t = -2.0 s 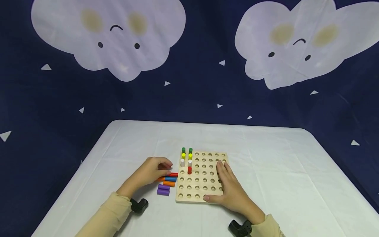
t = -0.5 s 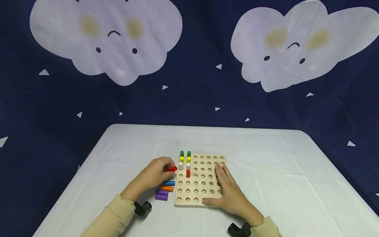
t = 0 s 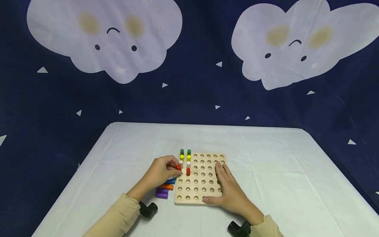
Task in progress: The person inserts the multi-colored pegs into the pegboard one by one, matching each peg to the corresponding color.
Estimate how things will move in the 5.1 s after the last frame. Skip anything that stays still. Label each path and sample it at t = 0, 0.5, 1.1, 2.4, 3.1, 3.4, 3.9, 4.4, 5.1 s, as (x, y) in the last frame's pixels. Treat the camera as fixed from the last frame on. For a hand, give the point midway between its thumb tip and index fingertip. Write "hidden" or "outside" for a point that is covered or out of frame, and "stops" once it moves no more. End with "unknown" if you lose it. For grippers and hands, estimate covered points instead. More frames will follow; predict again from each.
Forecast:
blue peg: (171, 182) (171, 182) (171, 182) (172, 171) (185, 177) (188, 175) (188, 176) stops
left hand: (181, 171) (182, 173) (176, 171) (174, 174) (187, 181) (189, 178) (190, 179) (190, 182) (162, 175)

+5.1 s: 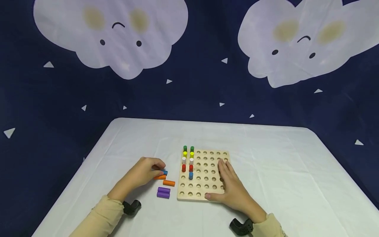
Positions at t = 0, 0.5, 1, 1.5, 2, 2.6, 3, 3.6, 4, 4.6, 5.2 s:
blue peg: (163, 172) (163, 171) (166, 167) (182, 170) (182, 172) (181, 170) (182, 172) (183, 175) stops
orange peg: (160, 177) (160, 177) (160, 177) hidden hidden hidden hidden hidden hidden (160, 177) (180, 177)
left hand: (165, 171) (164, 172) (168, 171) (184, 174) (184, 176) (183, 172) (184, 174) (181, 176) (171, 181) (161, 180) (181, 182)

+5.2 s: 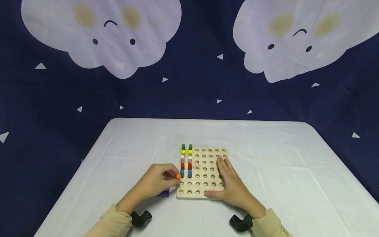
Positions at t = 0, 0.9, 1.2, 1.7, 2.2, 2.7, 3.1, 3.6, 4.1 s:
orange peg: (178, 176) (188, 178) stops
left hand: (179, 181) (190, 182) stops

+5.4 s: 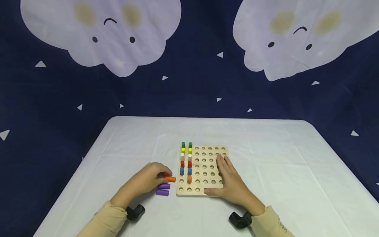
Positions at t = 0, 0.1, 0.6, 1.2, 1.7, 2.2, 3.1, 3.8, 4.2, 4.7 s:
orange peg: (170, 179) (171, 179) (173, 176) (181, 176) (180, 176) (180, 176) (181, 179) stops
purple peg: (165, 186) (165, 186) (165, 186) hidden hidden hidden (167, 187) (173, 177) (186, 185) (189, 186)
left hand: (170, 179) (171, 179) (175, 178) (183, 180) (183, 180) (183, 181) (168, 188) (175, 181) (188, 189) (191, 189)

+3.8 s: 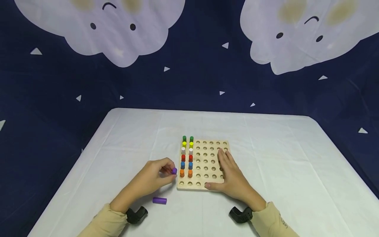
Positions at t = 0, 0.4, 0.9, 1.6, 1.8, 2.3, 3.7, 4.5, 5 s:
purple peg: (174, 171) (187, 179) (190, 180) stops
purple peg: (159, 201) (159, 201) (160, 202) (160, 203) (160, 203) (163, 201) (182, 183) (180, 186) (181, 180)
left hand: (176, 175) (189, 183) (192, 184) (180, 193) (167, 203) (167, 198) (183, 180) stops

